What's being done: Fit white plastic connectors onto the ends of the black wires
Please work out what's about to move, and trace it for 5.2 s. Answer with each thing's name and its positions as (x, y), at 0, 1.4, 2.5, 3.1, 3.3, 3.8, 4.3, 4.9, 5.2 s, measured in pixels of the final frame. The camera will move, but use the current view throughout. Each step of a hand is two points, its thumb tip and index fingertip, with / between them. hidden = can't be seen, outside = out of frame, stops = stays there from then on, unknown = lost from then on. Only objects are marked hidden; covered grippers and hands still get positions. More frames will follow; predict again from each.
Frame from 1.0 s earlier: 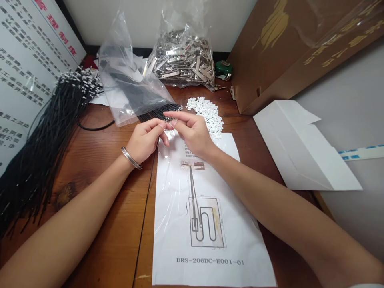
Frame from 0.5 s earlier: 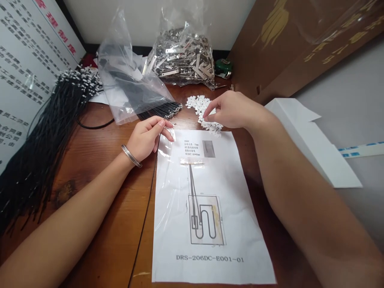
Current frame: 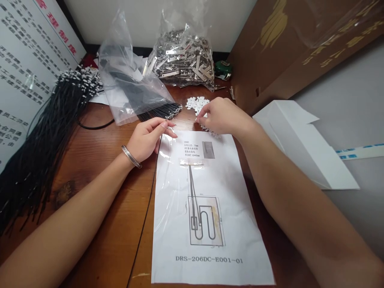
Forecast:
black wire: (148, 200) (159, 194) (160, 196) (159, 195) (161, 195) (156, 196) (159, 196) (146, 194) (144, 194)
small white plastic connector: (196, 120) (166, 120) (169, 124) stops
left hand: (169, 121)/(173, 128) (170, 117)/(164, 125) (175, 125)/(165, 131) (178, 125)/(168, 134) (177, 124)/(167, 133) (176, 124)/(167, 132) (180, 125)/(169, 135) (177, 128)/(171, 140) (178, 127)/(170, 140)
right hand: (198, 121)/(198, 124) (168, 123)/(163, 124) (169, 127)/(172, 141) (170, 126)/(178, 138) (171, 126)/(178, 139) (169, 130)/(172, 143) (174, 123)/(177, 134) (172, 125)/(179, 137) (172, 126)/(178, 138)

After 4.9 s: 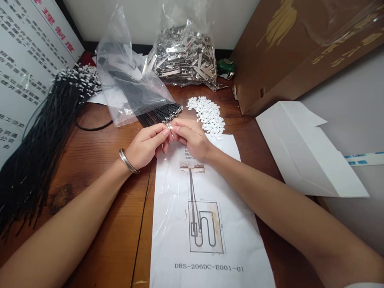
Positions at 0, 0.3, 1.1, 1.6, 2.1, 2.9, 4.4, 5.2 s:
black wire: (145, 200) (142, 200) (139, 201) (138, 201) (138, 201) (126, 201) stops
left hand: (177, 131)/(171, 143) (178, 130)/(169, 143) (178, 130)/(170, 142) (179, 131)/(170, 144) (176, 133)/(168, 144) (171, 138)/(165, 149) (179, 139)/(168, 145) (176, 138)/(167, 143)
right hand: (172, 128)/(179, 140) (171, 129)/(178, 141) (173, 128)/(177, 140) (173, 129)/(178, 141) (173, 131)/(179, 141) (170, 136)/(177, 147) stops

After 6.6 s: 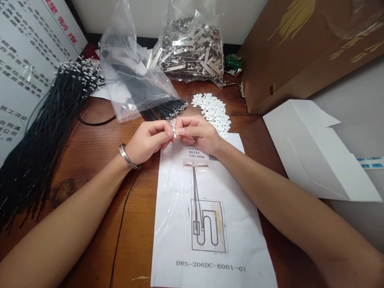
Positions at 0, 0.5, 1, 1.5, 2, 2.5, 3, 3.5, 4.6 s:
left hand: (175, 137)/(171, 142) (174, 137)/(170, 143) (175, 137)/(171, 142) (178, 136)/(170, 141) (174, 132)/(171, 138) (178, 132)/(172, 139) (180, 132)/(171, 139) (177, 132)/(171, 140) (182, 128)/(171, 136)

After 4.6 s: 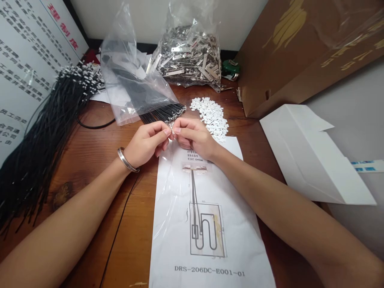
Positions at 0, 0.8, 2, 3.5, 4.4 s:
black wire: (128, 199) (131, 199) (137, 200) (143, 198) (143, 198)
left hand: (181, 132)/(170, 140) (172, 133)/(168, 138) (174, 127)/(171, 133) stops
right hand: (172, 130)/(177, 137) (168, 126)/(175, 133) (171, 126)/(169, 128) (172, 127)/(168, 131) (172, 126)/(170, 132)

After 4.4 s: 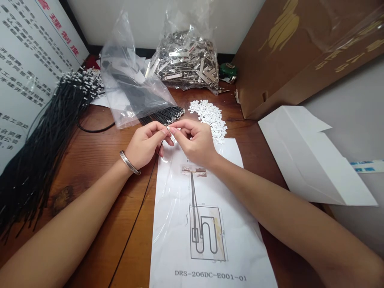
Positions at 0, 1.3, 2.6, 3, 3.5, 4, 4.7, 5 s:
black wire: (142, 202) (74, 169) hidden hidden hidden hidden hidden hidden
left hand: (172, 131)/(167, 138) (97, 96)/(102, 117) (144, 120)/(140, 134) (148, 131)/(142, 139) (148, 126)/(145, 136) (146, 126)/(144, 134) (161, 134)/(157, 142) (158, 134)/(156, 143)
right hand: (171, 129)/(169, 135) (183, 111)/(184, 118) (172, 126)/(172, 132) (169, 133)/(166, 133) (162, 139)/(157, 134) (156, 148)/(151, 135) (164, 137)/(153, 123) (165, 135)/(153, 130)

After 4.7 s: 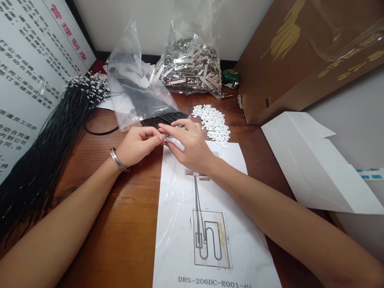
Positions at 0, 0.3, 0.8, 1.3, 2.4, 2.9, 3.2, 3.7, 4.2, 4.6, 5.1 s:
black wire: hidden hidden (151, 127) (152, 134) (165, 142) (172, 154) (171, 158) (150, 175) (142, 202) (138, 209) (139, 212)
left hand: (166, 138)/(161, 146) (163, 138)/(160, 146) (160, 140)/(145, 145) (154, 134)/(141, 139) (166, 146)/(159, 147) (170, 146)/(174, 168) (173, 167)/(183, 170) (176, 151)/(169, 158) (178, 151)/(168, 159) (177, 149)/(168, 157) (174, 143)/(168, 152)
right hand: (169, 140)/(157, 127) (169, 139)/(157, 133) (166, 137)/(161, 140) (176, 146)/(173, 151) (169, 137)/(173, 148) (187, 112)/(192, 129) (198, 110)/(198, 125) (167, 139)/(174, 146) (170, 131)/(161, 136) (172, 130)/(162, 136) (169, 138)/(160, 130)

